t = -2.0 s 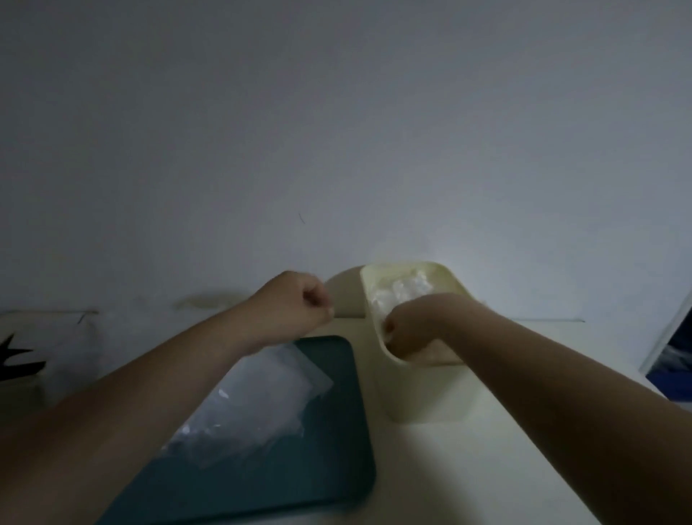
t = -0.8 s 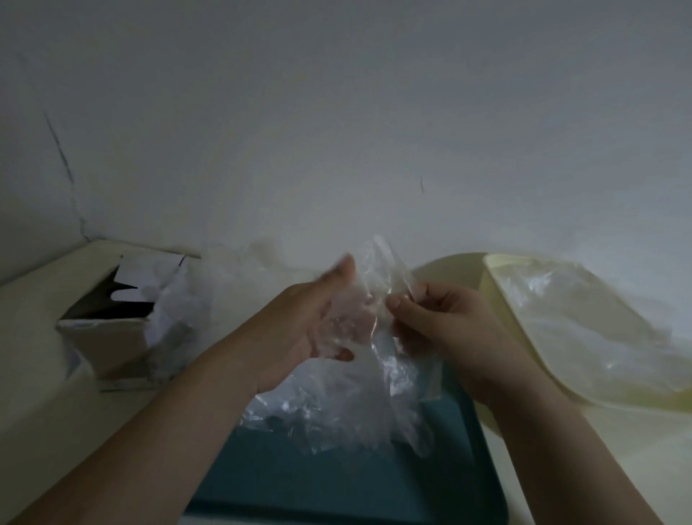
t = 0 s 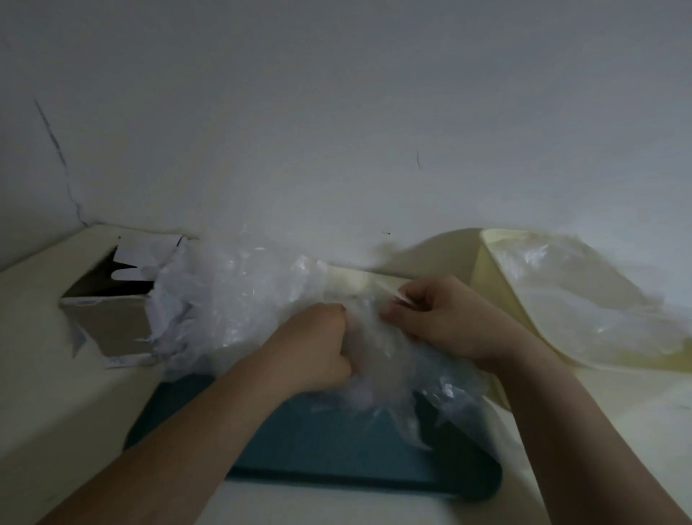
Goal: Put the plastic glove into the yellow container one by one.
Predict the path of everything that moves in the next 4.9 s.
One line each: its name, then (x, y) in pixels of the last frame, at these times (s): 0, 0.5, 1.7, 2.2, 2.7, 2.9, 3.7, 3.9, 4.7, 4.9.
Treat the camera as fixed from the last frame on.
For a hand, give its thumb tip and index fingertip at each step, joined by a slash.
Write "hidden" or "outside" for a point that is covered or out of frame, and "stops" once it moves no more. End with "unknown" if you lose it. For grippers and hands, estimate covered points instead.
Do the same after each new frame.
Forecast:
clear plastic glove: (416, 368) (393, 366) (377, 297) (598, 232) (670, 278) outside outside outside hidden hidden
clear plastic glove: hidden hidden hidden hidden hidden hidden (373, 376) (373, 370) (361, 314) (369, 318)
left hand: (343, 361)/(342, 353) (331, 263)/(340, 269) (304, 236)/(313, 237) (448, 162)/(444, 169) (561, 230)/(576, 222) (557, 260)/(557, 244) (406, 355)/(394, 338) (373, 367)/(359, 370) (321, 217)/(373, 268) (355, 280)/(360, 287)
right hand: (382, 306)/(407, 328) (381, 334)/(393, 349) (428, 236)/(420, 261) (602, 203)/(598, 230) (650, 204)/(649, 187) (690, 186)/(674, 163) (528, 282)/(533, 276) (430, 283)/(453, 302) (383, 278)/(379, 288) (390, 282)/(387, 288)

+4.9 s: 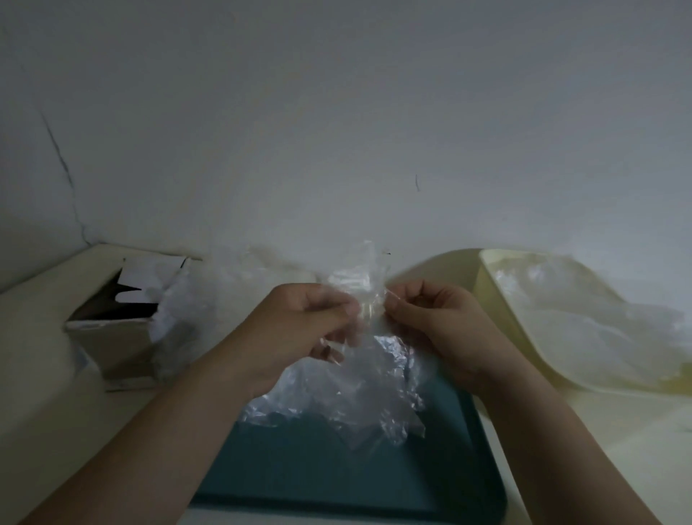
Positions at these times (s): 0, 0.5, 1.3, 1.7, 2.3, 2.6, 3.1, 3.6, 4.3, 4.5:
clear plastic glove: (370, 341) (353, 378) (406, 401) (420, 421) (370, 373) (379, 373) (381, 375) (394, 385) (498, 322) (537, 293)
left hand: (356, 303)/(361, 310) (339, 333)/(349, 338) (338, 385)/(345, 390) (340, 310)/(342, 321) (308, 258)/(348, 300) (337, 309)/(346, 309) (306, 277)/(322, 289) (355, 285)/(355, 285) (415, 250)/(423, 261) (423, 215)/(429, 216)
right hand: (391, 304)/(388, 309) (374, 307)/(369, 292) (396, 322)/(384, 306) (388, 349)/(383, 359) (381, 316)/(384, 331) (391, 313)/(395, 328) (404, 341)/(399, 345) (405, 299)/(400, 300) (543, 241)/(535, 245) (568, 245)/(563, 250)

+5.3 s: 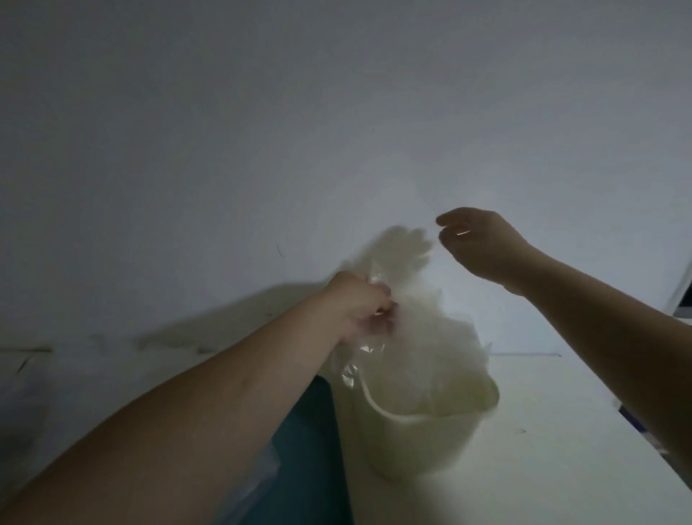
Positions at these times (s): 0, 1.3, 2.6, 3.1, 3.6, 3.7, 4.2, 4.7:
clear plastic glove: (416, 346) (411, 362) hidden hidden hidden hidden hidden hidden
clear plastic glove: hidden (233, 463) (264, 442) (229, 452) (234, 451) (238, 452) (236, 387) (347, 335)
left hand: (385, 312)/(390, 299) (221, 465)/(215, 478) (226, 495)/(224, 490) (178, 394)/(181, 396) (139, 344)/(200, 369) (188, 376)/(213, 382) (145, 343)/(166, 332) (268, 282)/(288, 273)
right hand: (444, 234)/(435, 223) (242, 397)/(227, 392) (220, 375)/(235, 402) (209, 389)/(209, 393) (229, 372)/(235, 398) (229, 370)/(231, 396) (275, 298)/(268, 321) (406, 269)/(419, 297)

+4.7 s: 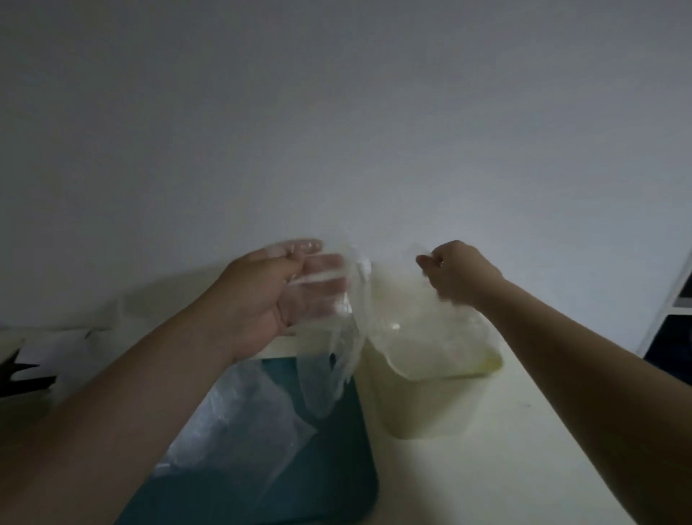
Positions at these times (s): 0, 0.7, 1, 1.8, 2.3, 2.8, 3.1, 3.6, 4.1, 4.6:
clear plastic glove: (368, 314) (429, 326) (427, 323) (441, 326) (441, 326) hidden hidden hidden hidden hidden
clear plastic glove: hidden hidden hidden (286, 434) (224, 388) (227, 379) (213, 382) (223, 388) (228, 381) (228, 369)
pile of clear plastic gloves: (205, 417) (205, 417) (205, 417) (205, 417) (205, 417) (165, 416) (165, 402) (212, 412) (219, 416) (219, 416)
left hand: (306, 260)/(322, 253) (405, 285)/(410, 273) (392, 275)/(387, 258) (304, 428)/(292, 417) (241, 385)/(229, 400) (189, 355)/(175, 325) (187, 389)/(181, 349) (214, 370)/(215, 365) (187, 302)/(198, 313) (199, 321)/(205, 322)
right hand: (422, 254)/(433, 280) (457, 244)/(457, 239) (390, 347)/(379, 305) (295, 329)/(299, 317) (247, 340)/(249, 347) (234, 367)/(241, 372) (220, 371)/(228, 378) (213, 359)/(255, 378) (248, 334)/(254, 347) (280, 302)/(276, 331)

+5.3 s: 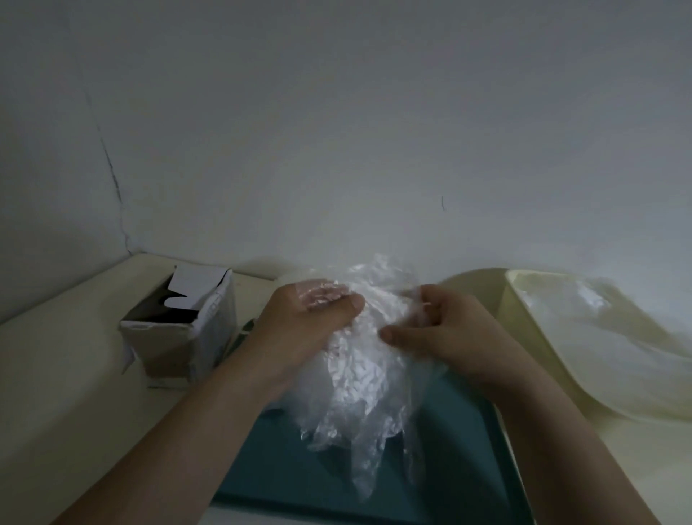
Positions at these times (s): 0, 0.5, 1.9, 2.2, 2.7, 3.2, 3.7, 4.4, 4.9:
clear plastic glove: (365, 363) (373, 361) (601, 289) (586, 336) (554, 325) (614, 339) (614, 339) (614, 339) hidden
clear plastic glove: hidden hidden hidden hidden hidden hidden (350, 351) (346, 349) (361, 303)
left hand: (358, 297)/(354, 299) (359, 294)/(354, 296) (632, 240)/(629, 236) (590, 299)/(583, 277) (534, 267)/(520, 241) (397, 385)/(384, 344) (377, 350)/(350, 367) (347, 335)/(357, 335) (361, 275)/(367, 289)
right hand: (384, 332)/(389, 313) (410, 296)/(403, 310) (654, 276)/(640, 270) outside (526, 371)/(508, 345) (475, 312)/(457, 301) (408, 357)/(396, 311) (401, 356)/(384, 335) (404, 308)/(402, 268)

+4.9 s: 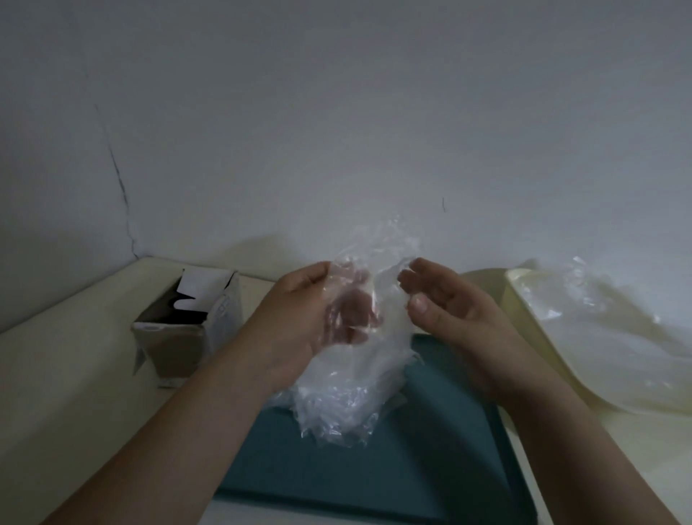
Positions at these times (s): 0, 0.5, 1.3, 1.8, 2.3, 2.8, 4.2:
clear plastic glove: (365, 303) (400, 355) (408, 436) (371, 381) (392, 364) (380, 351) (610, 314)
left hand: (365, 276)/(371, 289) (361, 270)/(380, 312) (339, 330)/(339, 335) (359, 294)/(366, 290) (343, 262)/(372, 298) (319, 261)/(331, 267) (603, 268)/(604, 259)
right hand: (407, 307)/(405, 268) (415, 326)/(412, 329) (385, 347)/(396, 368) (403, 327)/(392, 332) (415, 302)/(411, 317) (420, 327)/(427, 346) (669, 253)/(662, 239)

